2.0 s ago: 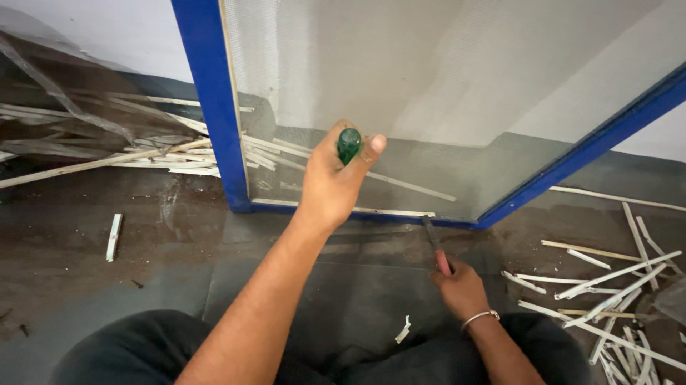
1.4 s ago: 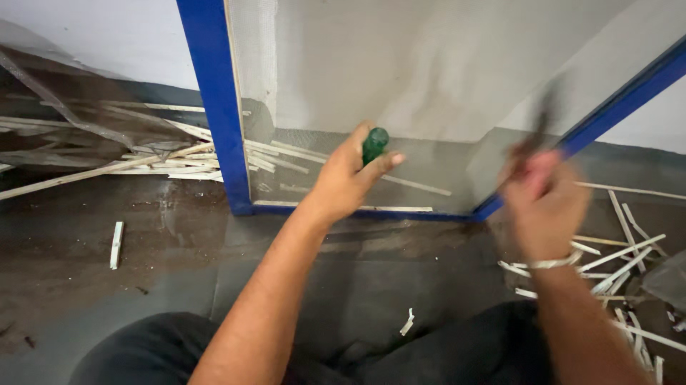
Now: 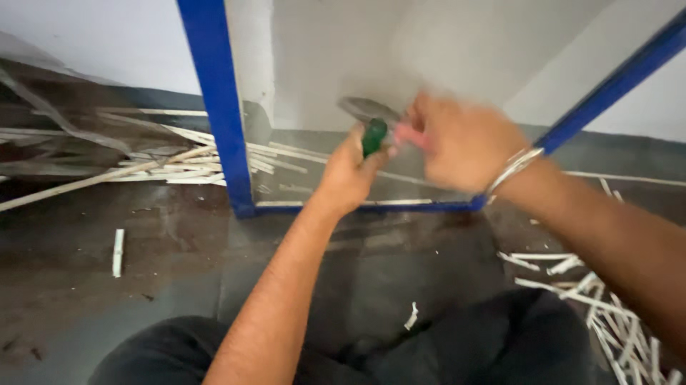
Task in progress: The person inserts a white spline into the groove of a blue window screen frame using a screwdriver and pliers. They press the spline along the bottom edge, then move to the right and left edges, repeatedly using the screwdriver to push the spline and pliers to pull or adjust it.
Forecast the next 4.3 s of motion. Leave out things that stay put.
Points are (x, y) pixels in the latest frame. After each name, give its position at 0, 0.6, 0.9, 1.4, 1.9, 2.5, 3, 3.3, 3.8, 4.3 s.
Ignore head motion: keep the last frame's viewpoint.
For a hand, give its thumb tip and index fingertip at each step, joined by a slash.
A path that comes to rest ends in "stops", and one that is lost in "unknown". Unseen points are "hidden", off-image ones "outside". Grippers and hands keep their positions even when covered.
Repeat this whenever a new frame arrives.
green-handled screwdriver with yellow shaft: (372, 143) (369, 144) (361, 145) (354, 153) (356, 225) (365, 280) (399, 239) (392, 213) (420, 217) (406, 250)
red-handled pliers: (399, 126) (422, 137) (428, 190) (417, 270) stops
left hand: (389, 152)/(381, 140) (386, 152)/(376, 142) (361, 157)/(351, 129) (231, 137)/(232, 149) (243, 146)/(241, 164) (245, 144)/(246, 159) (247, 142)/(248, 159) (252, 147)/(251, 165) (255, 145)/(258, 159) (246, 150)/(246, 169)
right hand: (433, 131)/(431, 103) (442, 137)/(448, 105) (429, 196)/(430, 188) (400, 164)/(405, 134) (349, 228)/(350, 220) (383, 357)/(373, 329) (423, 270)/(417, 238) (416, 229)/(411, 218) (451, 235)/(442, 221) (439, 281)/(429, 256)

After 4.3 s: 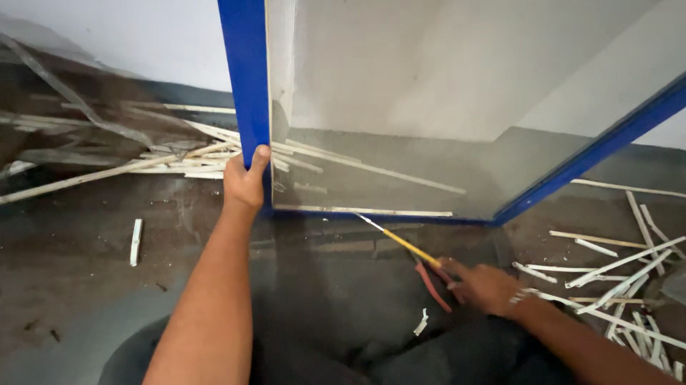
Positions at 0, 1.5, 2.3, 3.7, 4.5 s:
green-handled screwdriver with yellow shaft: (420, 255) (453, 213) (428, 166) (427, 163) (422, 160)
red-handled pliers: (431, 278) (431, 278) (410, 255) (497, 159) (486, 163)
left hand: (266, 147)/(264, 166) (374, 182)/(355, 149) (451, 179)/(432, 179) (447, 172)/(435, 176) (438, 177)/(431, 170)
right hand: (453, 288)/(443, 262) (444, 161)/(451, 149) (414, 274)/(421, 256) (530, 167)/(529, 145) (489, 195)/(493, 174)

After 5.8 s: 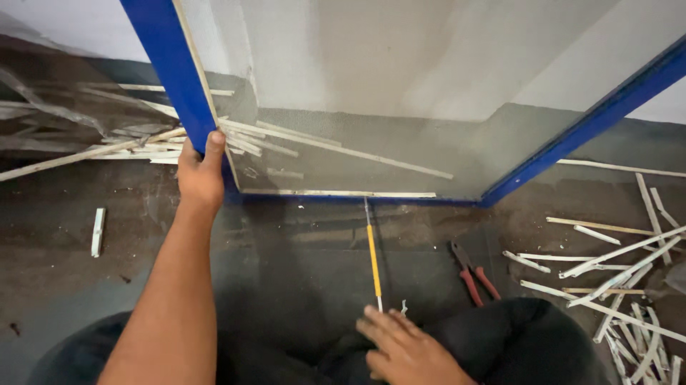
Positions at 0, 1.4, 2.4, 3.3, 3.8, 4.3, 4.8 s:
green-handled screwdriver with yellow shaft: (375, 273) (404, 255) (436, 240) (440, 211) (449, 237) (443, 242) (448, 242)
left hand: (219, 134)/(216, 134) (199, 133)/(202, 131) (220, 137)/(219, 139) (228, 135)/(230, 139) (233, 137)/(234, 142) (225, 138)/(225, 140) (246, 138)/(242, 139)
right hand: (373, 376)/(380, 360) (432, 309)/(431, 281) (469, 273)/(468, 277) (476, 237)/(467, 220) (476, 248)/(477, 260) (478, 251)/(469, 269) (492, 267)/(483, 235)

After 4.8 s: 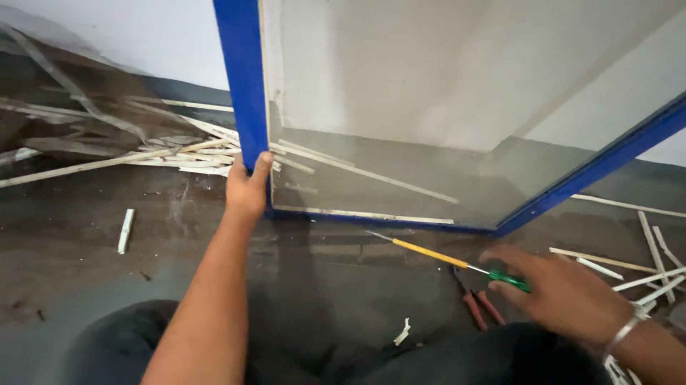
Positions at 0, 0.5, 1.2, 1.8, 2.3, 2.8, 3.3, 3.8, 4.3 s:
green-handled screwdriver with yellow shaft: (450, 261) (428, 242) (402, 216) (389, 171) (399, 167) (408, 167) (417, 168) (413, 165) (404, 166)
red-handled pliers: (475, 301) (475, 301) (475, 301) (457, 281) (453, 230) (492, 181) (599, 106) (470, 139) (446, 154)
left hand: (268, 154)/(263, 155) (272, 156)/(267, 155) (403, 226)/(393, 180) (401, 189)/(394, 184) (412, 185)/(404, 173) (419, 188)/(410, 165) (424, 187)/(413, 176) (421, 184)/(410, 172) (412, 182)/(400, 171)
right hand: (491, 286)/(483, 256) (461, 263)/(457, 244) (395, 161)/(406, 146) (458, 289)/(468, 292) (458, 243)/(455, 224) (496, 176)/(503, 155) (511, 147)/(523, 114) (476, 160)/(481, 134) (466, 183)/(468, 162)

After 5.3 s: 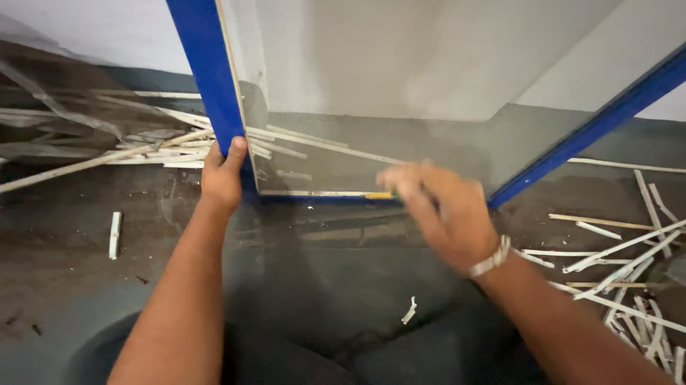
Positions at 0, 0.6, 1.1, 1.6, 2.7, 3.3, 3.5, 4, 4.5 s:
green-handled screwdriver with yellow shaft: (388, 196) (389, 267) (412, 237) (422, 218) (410, 209) (400, 216) (428, 238) (433, 226) (428, 215)
right hand: (404, 192)/(392, 184) (411, 333)/(396, 294) (421, 252)/(430, 248) (427, 229)/(437, 235) (406, 210)/(425, 220) (397, 220)/(411, 228) (436, 262)/(441, 243) (472, 247)/(484, 242) (468, 239)/(478, 223)

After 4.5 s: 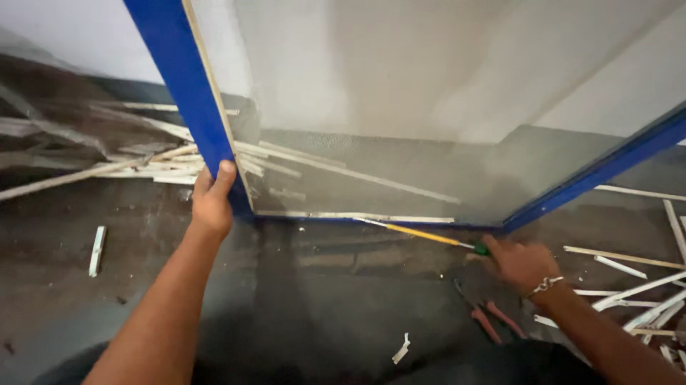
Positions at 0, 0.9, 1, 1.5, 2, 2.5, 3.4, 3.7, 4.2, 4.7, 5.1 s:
green-handled screwdriver with yellow shaft: (432, 236) (425, 235) (426, 236) (438, 232) (424, 241) (420, 239) (417, 241) (417, 240) (411, 233) (410, 225) (407, 229)
left hand: (227, 164)/(237, 155) (242, 156)/(249, 150) (243, 158)/(249, 150) (241, 165)/(247, 157) (230, 166)/(235, 155) (227, 169)/(234, 158) (233, 168)/(239, 160) (233, 164)/(239, 155) (232, 167)/(237, 154) (236, 163)/(242, 153) (238, 166)/(244, 159)
right hand: (474, 265)/(486, 247) (448, 262)/(468, 238) (451, 261)/(469, 238) (486, 255)/(495, 241) (464, 263)/(469, 247) (446, 256)/(453, 242) (442, 258)/(450, 253) (451, 261)/(457, 252) (435, 248)/(446, 240) (444, 244)/(448, 230) (432, 237)/(441, 230)

